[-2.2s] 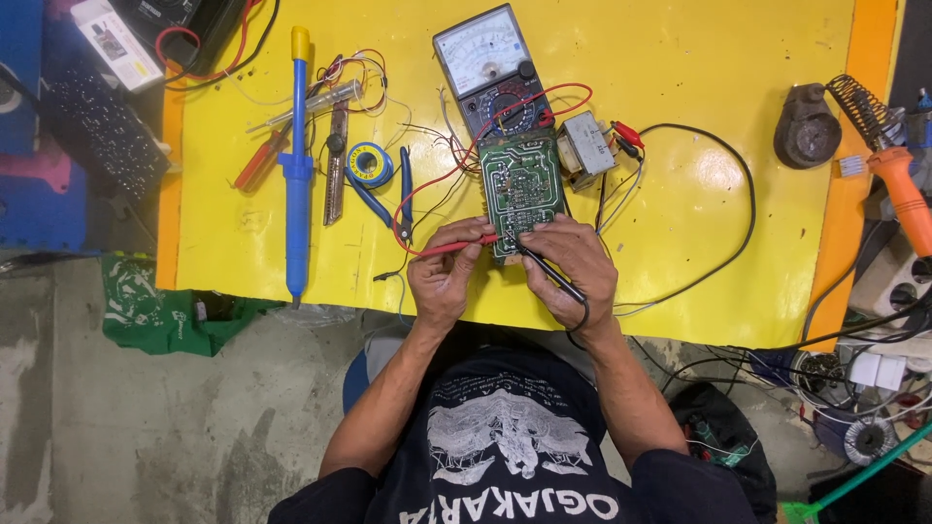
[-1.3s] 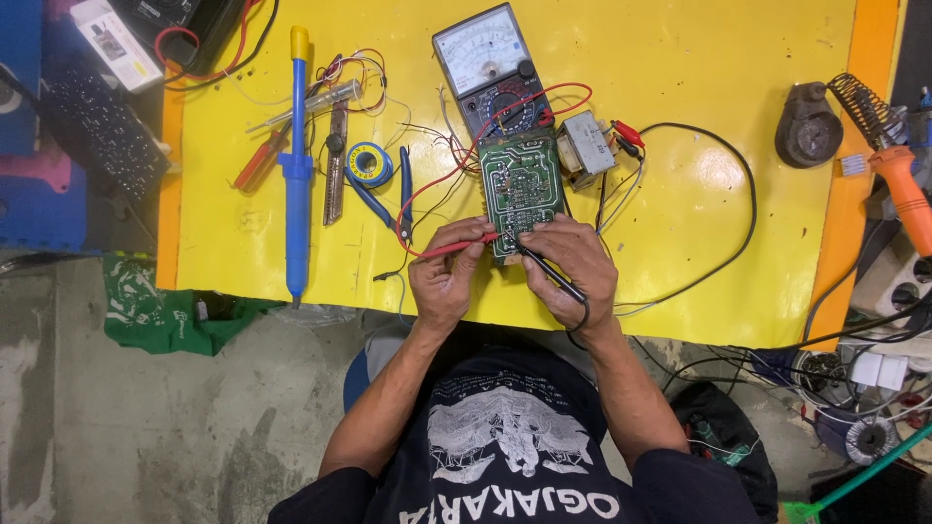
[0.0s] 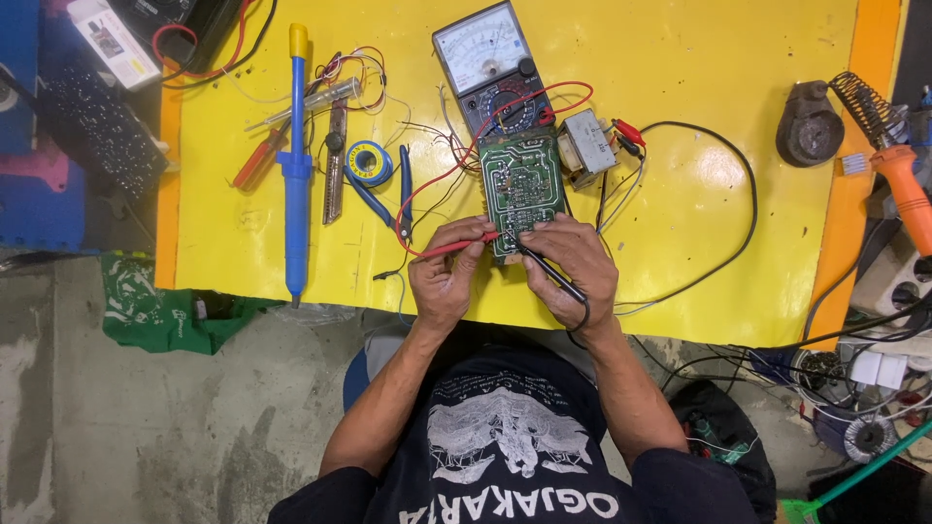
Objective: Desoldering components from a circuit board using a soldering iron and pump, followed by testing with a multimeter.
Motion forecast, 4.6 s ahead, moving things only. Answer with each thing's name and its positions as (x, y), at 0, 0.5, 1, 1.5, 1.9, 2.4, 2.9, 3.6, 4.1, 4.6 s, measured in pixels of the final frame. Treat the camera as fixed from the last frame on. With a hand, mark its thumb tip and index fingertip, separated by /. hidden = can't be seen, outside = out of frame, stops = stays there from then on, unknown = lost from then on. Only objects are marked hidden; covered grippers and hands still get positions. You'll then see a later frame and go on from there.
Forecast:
red multimeter probe: (459, 245) (460, 245) (451, 247) (452, 224) stops
black multimeter probe: (553, 274) (555, 276) (561, 285) (548, 249) (548, 248) (550, 249) (546, 244) stops
left hand: (484, 242)/(484, 233) (483, 242)/(483, 233) (472, 243)/(471, 233) (473, 219)/(472, 209) (476, 217)/(474, 209) (479, 217)/(477, 210) (472, 219)/(473, 211) (476, 223)/(474, 215) stops
right hand: (523, 255)/(521, 243) (523, 257)/(522, 242) (531, 267)/(532, 253) (517, 235)/(517, 219) (517, 234)/(518, 218) (517, 233)/(519, 218) stops

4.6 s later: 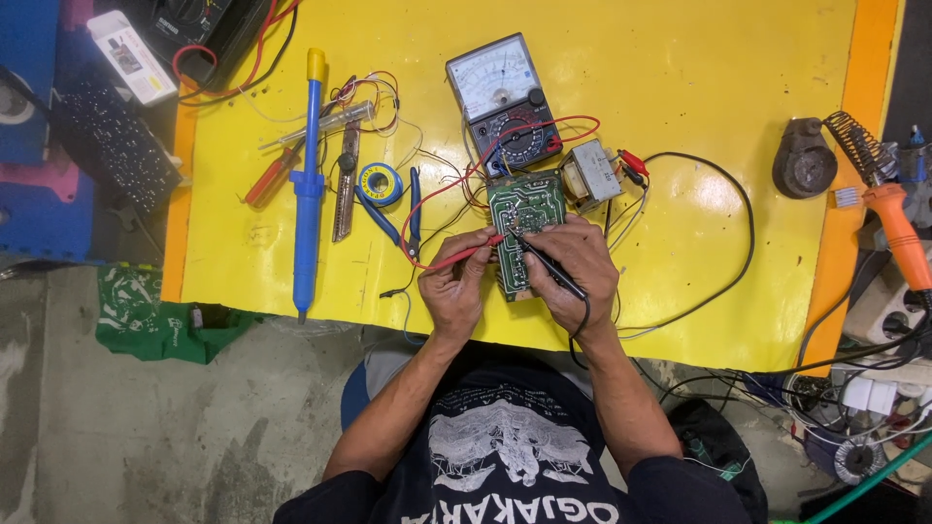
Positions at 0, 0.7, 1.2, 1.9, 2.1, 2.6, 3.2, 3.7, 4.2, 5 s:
red multimeter probe: (465, 253) (465, 254) (464, 255) (465, 253) (467, 254) (485, 282) (498, 282) stops
black multimeter probe: (553, 268) (554, 268) (555, 268) (554, 266) (555, 267) (606, 291) (598, 313) stops
left hand: (490, 247)/(488, 240) (490, 247)/(488, 240) (491, 248)/(489, 240) (491, 248)/(489, 240) (492, 249)/(489, 240) (512, 275)/(511, 265) (525, 279)/(522, 270) stops
right hand: (524, 253)/(527, 241) (524, 253)/(527, 241) (521, 252)/(524, 240) (522, 251)/(524, 240) (523, 253)/(527, 241) (588, 271)/(587, 254) (567, 287)/(570, 274) stops

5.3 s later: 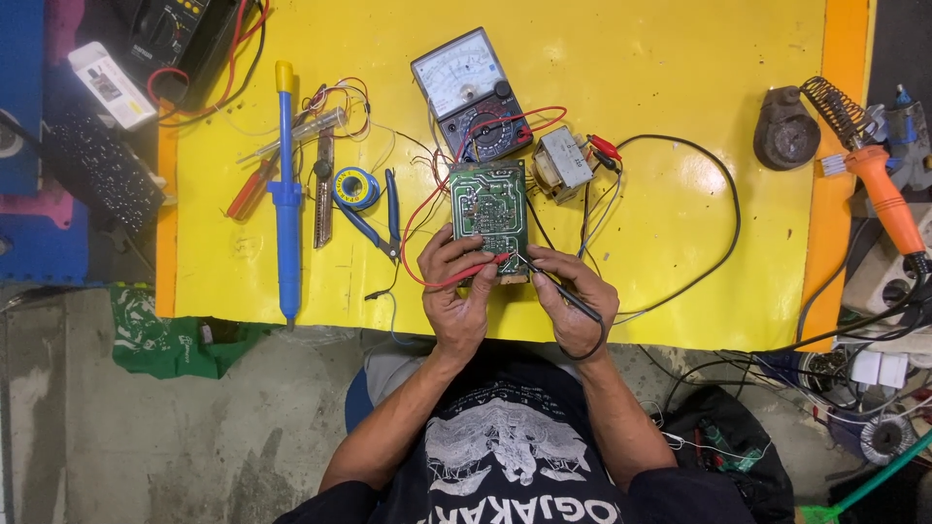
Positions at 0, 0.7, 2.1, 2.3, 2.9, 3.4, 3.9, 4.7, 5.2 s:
red multimeter probe: (469, 271) (467, 269) (467, 268) (467, 267) (468, 267) (468, 268) (467, 268) (368, 245) (368, 245)
black multimeter probe: (572, 298) (571, 298) (572, 299) (572, 299) (573, 299) (572, 300) (573, 299) (651, 233) (651, 233)
left hand: (494, 266)/(491, 256) (493, 263)/(491, 255) (493, 263)/(490, 255) (491, 262)/(491, 253) (492, 262)/(491, 254) (492, 263)/(492, 254) (492, 262)/(491, 255) (325, 240)/(307, 228) (368, 199)/(361, 162)
right hand: (535, 275)/(536, 263) (535, 274)/(537, 263) (535, 277)/(536, 268) (534, 277)/(536, 267) (535, 278)/(536, 269) (536, 276)/(536, 267) (536, 275)/(536, 266) (782, 241)/(805, 214) (897, 199)/(897, 175)

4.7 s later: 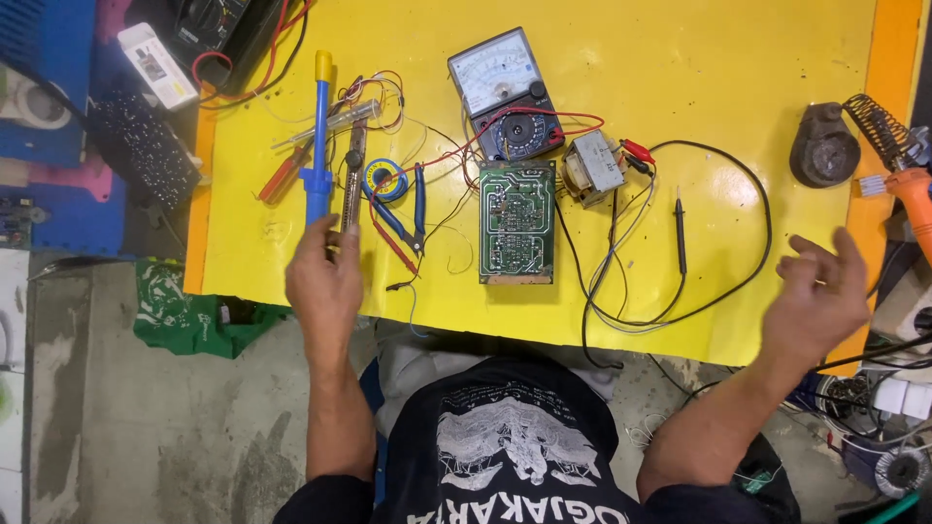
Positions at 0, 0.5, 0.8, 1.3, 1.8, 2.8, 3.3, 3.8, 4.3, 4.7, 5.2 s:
blue spool of solder wire: (384, 180) (386, 175) (284, 144) (427, 258) (303, 231) (397, 205) stops
orange soldering iron: (913, 194) (922, 200) outside (572, 249) (449, 244) (606, 270) (650, 283) (650, 308) (636, 303) stops
left hand: (353, 229)/(336, 217) (396, 192)/(391, 155) (294, 137)/(272, 136) (419, 276)/(415, 226) (280, 264)/(272, 208) (415, 203)/(393, 174) (512, 273)/(519, 255) (521, 264)/(520, 259) stops
right hand: (813, 258)/(839, 232) outside outside/(876, 344) (514, 294)/(548, 256) (425, 278)/(441, 251) (563, 284)/(586, 279) (626, 298)/(639, 286) (640, 308)/(643, 303) (633, 306)/(636, 299) (634, 304)/(635, 299) (625, 309)/(630, 306)

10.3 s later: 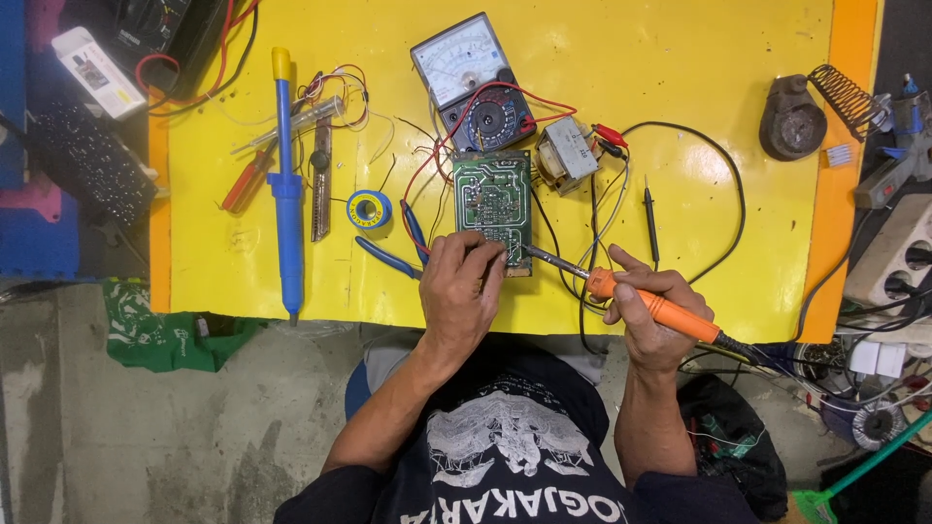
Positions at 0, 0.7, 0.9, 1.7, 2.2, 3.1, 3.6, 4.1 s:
orange soldering iron: (615, 288) (613, 291) (613, 291) (614, 289) (613, 288) (660, 280) (674, 253) (691, 252)
blue desoldering pump with yellow cap: (288, 186) (288, 186) (288, 186) (288, 186) (288, 186) (288, 186) (212, 200) (452, 270)
left hand: (501, 256)/(501, 249) (500, 255)/(501, 249) (501, 255)/(502, 250) (499, 253)/(500, 247) (500, 254)/(501, 248) (322, 249)/(345, 217) (253, 221)/(226, 216) (453, 291)/(439, 257)
right hand: (618, 285)/(619, 280) (617, 287)/(619, 282) (616, 285)/(616, 279) (618, 285)/(617, 281) (617, 281)/(616, 277) (666, 293)/(672, 278) (673, 280)/(688, 249) (704, 286)/(709, 250)

